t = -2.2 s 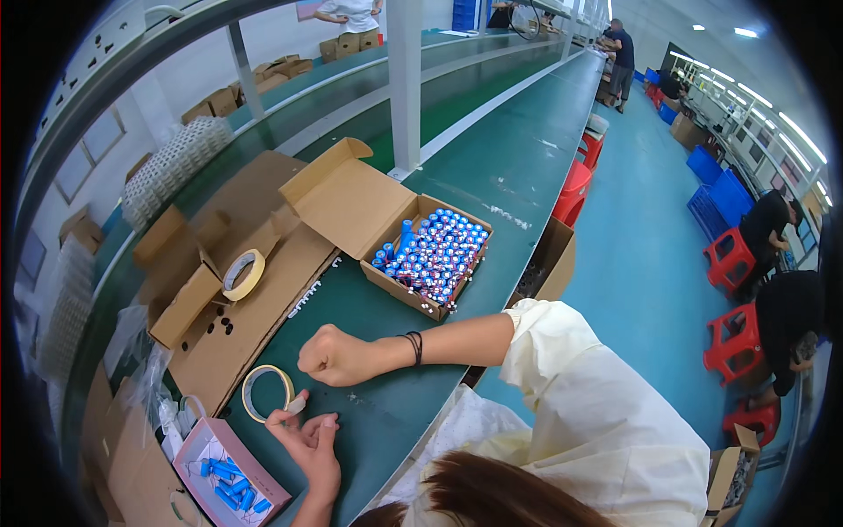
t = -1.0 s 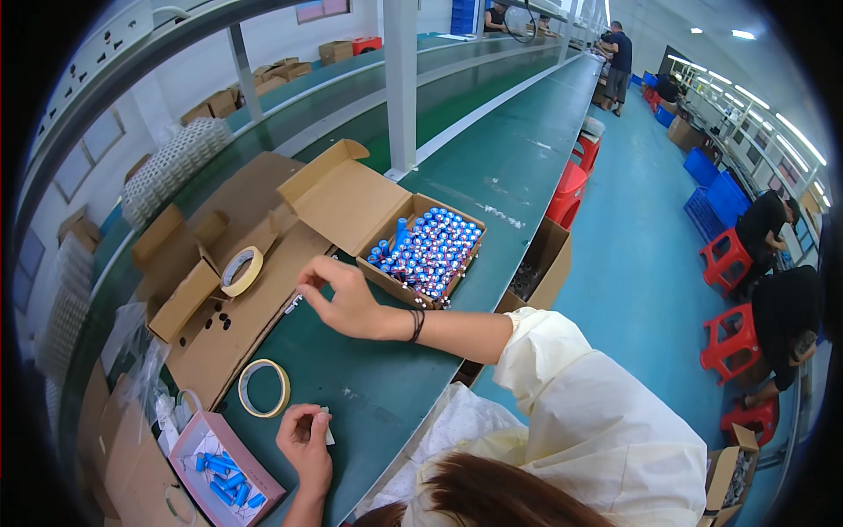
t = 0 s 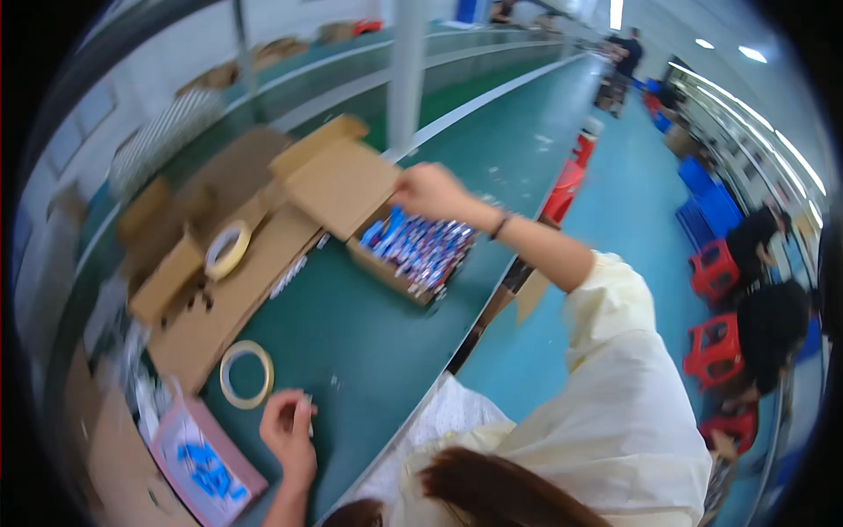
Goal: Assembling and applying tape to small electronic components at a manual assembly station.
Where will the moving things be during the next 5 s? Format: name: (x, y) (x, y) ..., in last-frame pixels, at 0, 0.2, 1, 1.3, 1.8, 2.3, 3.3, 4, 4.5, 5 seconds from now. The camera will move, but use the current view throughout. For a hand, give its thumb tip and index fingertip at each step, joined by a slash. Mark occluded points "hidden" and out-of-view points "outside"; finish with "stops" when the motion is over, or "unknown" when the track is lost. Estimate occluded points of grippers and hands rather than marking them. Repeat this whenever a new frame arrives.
strip of masking tape: (310, 416) (308, 418) (306, 411) (305, 409) (292, 413) hidden (300, 421) (300, 423) (300, 422) hidden
blue battery with wires: (394, 220) (394, 214) (395, 184) (357, 264) (298, 392) (310, 409) (337, 402) stops
right hand: (396, 199)/(398, 195) (383, 212)/(394, 202) (399, 183)/(401, 174) (366, 260)/(362, 244) (304, 397)/(286, 384) (323, 416)/(307, 401) (332, 411)/(320, 396) (326, 412)/(316, 399) stops

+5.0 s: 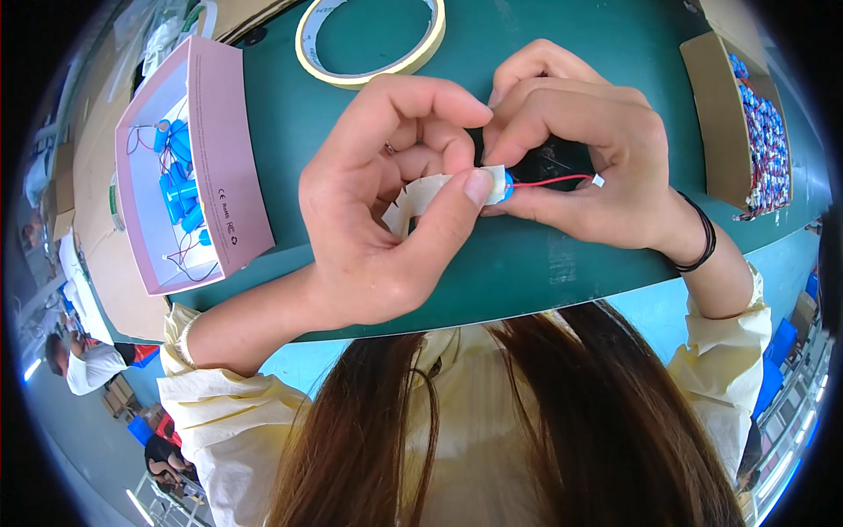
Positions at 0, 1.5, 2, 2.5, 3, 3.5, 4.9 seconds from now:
strip of masking tape: hidden (442, 185) (446, 184) (444, 192) (420, 223) (457, 111) (489, 68)
blue battery with wires: (504, 186) (511, 185) (513, 180) (511, 187) (511, 183) (512, 178) (538, 140)
right hand: (488, 197)/(503, 164) (502, 200)/(516, 158) (510, 194)/(529, 168) (498, 222)/(543, 181) (526, 169)/(533, 187) (505, 223)/(532, 178) (541, 150)/(528, 125)

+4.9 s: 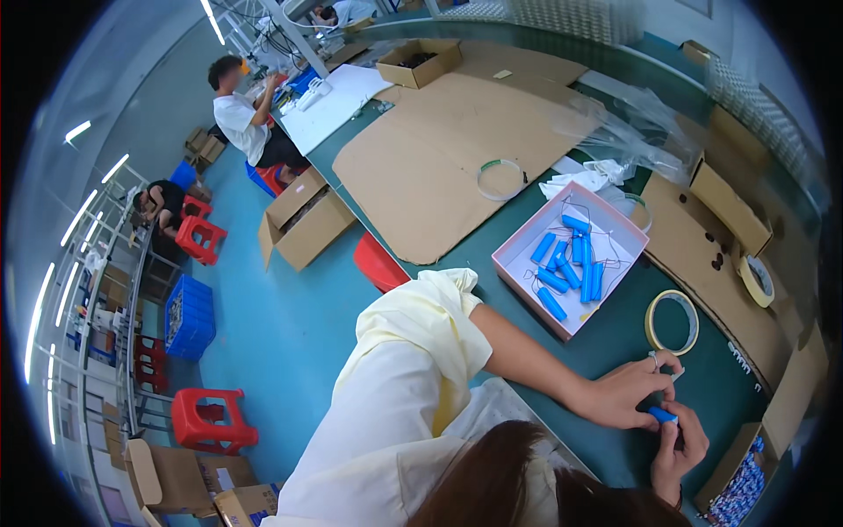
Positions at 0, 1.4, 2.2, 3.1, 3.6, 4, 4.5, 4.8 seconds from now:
blue battery with wires: (664, 415) (660, 405) (658, 398) (668, 400) (678, 372) (648, 232) (595, 208) (589, 225)
left hand: (648, 427)/(659, 400) (650, 415)/(651, 401) (653, 406)/(652, 392) (656, 414)/(653, 400) (670, 382)/(669, 365) (652, 254)/(637, 233) (595, 222)/(587, 204) (592, 228)/(587, 199)
right hand: (664, 418)/(668, 407) (664, 412)/(674, 388) (667, 402)/(665, 387) (673, 403)/(674, 390) (665, 413)/(703, 375) (686, 408)/(668, 407) (682, 415)/(661, 424) (680, 418)/(662, 425)

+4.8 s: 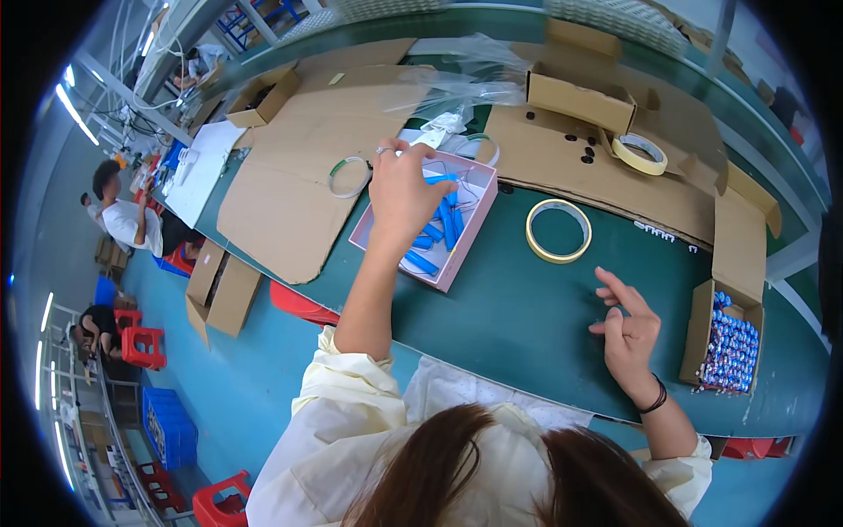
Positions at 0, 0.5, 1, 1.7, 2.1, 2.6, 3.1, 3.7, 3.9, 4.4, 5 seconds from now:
strip of masking tape: hidden hidden hidden hidden (573, 313) (570, 310) (554, 293) (553, 285) (552, 286) (553, 286) (546, 290)
left hand: (443, 181)/(428, 158) (437, 153)/(427, 138) (556, 327)/(579, 328) (560, 328)/(597, 321) (570, 327)/(599, 285) (565, 315)/(559, 308) (550, 296)/(544, 293) (549, 287)/(540, 289) (548, 289)/(542, 288) (550, 289)/(542, 287) (543, 288)/(536, 288)
right hand: (614, 312)/(599, 326) (626, 307)/(610, 316) (581, 334)/(584, 302) (582, 321)/(591, 319) (585, 317)/(593, 319) (583, 315)/(585, 311) (713, 262)/(716, 259) (729, 308)/(732, 294) (719, 303)/(720, 289) (742, 309)/(744, 293) (740, 307)/(741, 293)

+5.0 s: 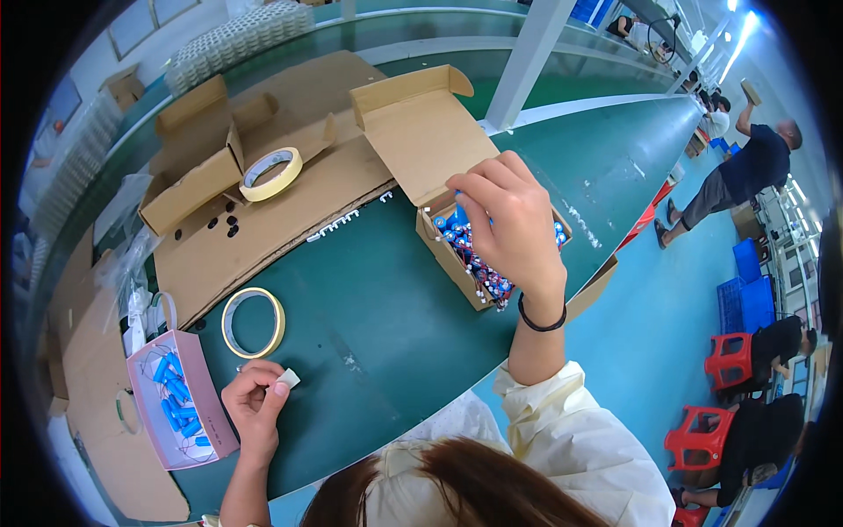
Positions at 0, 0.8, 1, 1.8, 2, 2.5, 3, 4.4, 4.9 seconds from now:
strip of masking tape: (287, 379) (277, 382) (282, 389) (310, 403) (309, 406) (310, 411) (310, 411) (312, 414) (318, 414)
blue battery with wires: (461, 209) (336, 370) (337, 378) (341, 404) (343, 402) (343, 402) (342, 403) (340, 404) (336, 395)
left hand: (282, 383)/(280, 385) (277, 381)/(277, 385) (285, 388)/(281, 390) (316, 405)/(308, 408) (313, 405)/(306, 413) (317, 405)/(306, 417) (320, 403)/(307, 415) (327, 403)/(310, 419) (329, 403)/(323, 416)
right hand: (473, 198)/(459, 188) (357, 379)/(337, 373) (349, 401)/(336, 395) (344, 401)/(327, 396) (346, 400)/(326, 398) (353, 390)/(321, 397) (357, 390)/(319, 399) (350, 393)/(322, 397) (346, 408)/(328, 397)

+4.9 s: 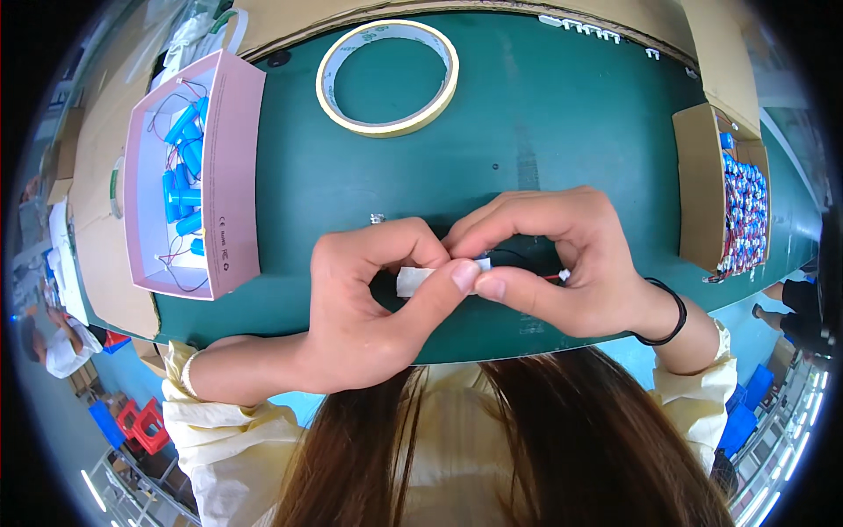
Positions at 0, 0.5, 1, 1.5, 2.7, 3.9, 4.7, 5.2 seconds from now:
strip of masking tape: (435, 278) (438, 300) (467, 295) (470, 302) (436, 231) (433, 175) (431, 167) (430, 162)
blue battery with wires: (482, 261) (481, 270) (477, 274) (476, 278) (484, 275) (481, 249) (279, 251) (156, 248)
left hand: (467, 269)/(441, 285) (457, 286)/(445, 296) (457, 290)/(439, 304) (452, 297)/(433, 317) (435, 271)/(436, 226) (437, 212)/(439, 177) (435, 168)/(430, 144) (436, 179)/(431, 157)
right hand: (490, 290)/(466, 257) (492, 280)/(474, 265) (489, 282)/(469, 270) (489, 279)/(472, 267) (475, 282)/(484, 249) (481, 251)/(473, 226) (392, 150)/(352, 77) (174, 81)/(182, 50)

